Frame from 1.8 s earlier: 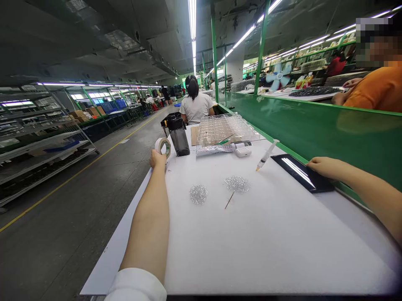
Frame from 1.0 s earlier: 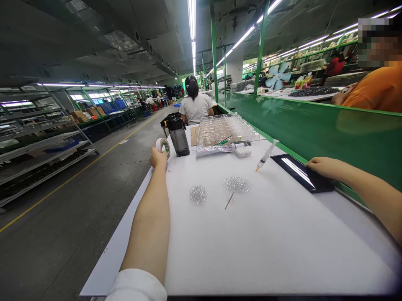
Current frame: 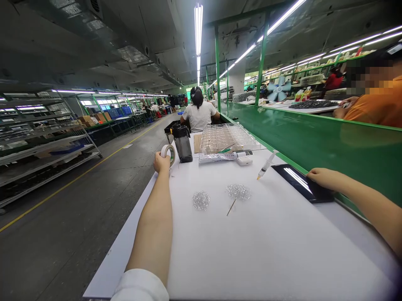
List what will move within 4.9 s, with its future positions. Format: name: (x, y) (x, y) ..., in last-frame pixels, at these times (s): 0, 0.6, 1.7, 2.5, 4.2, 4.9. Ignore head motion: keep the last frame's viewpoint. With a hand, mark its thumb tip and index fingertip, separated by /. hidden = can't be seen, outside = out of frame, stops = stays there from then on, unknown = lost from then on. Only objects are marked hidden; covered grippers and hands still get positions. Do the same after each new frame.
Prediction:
roll of white tape: (168, 155) (169, 155) (159, 165) hidden (162, 160) (162, 155)
left hand: (166, 159)/(164, 154) (170, 159)/(163, 156) (147, 157)/(151, 162) unknown

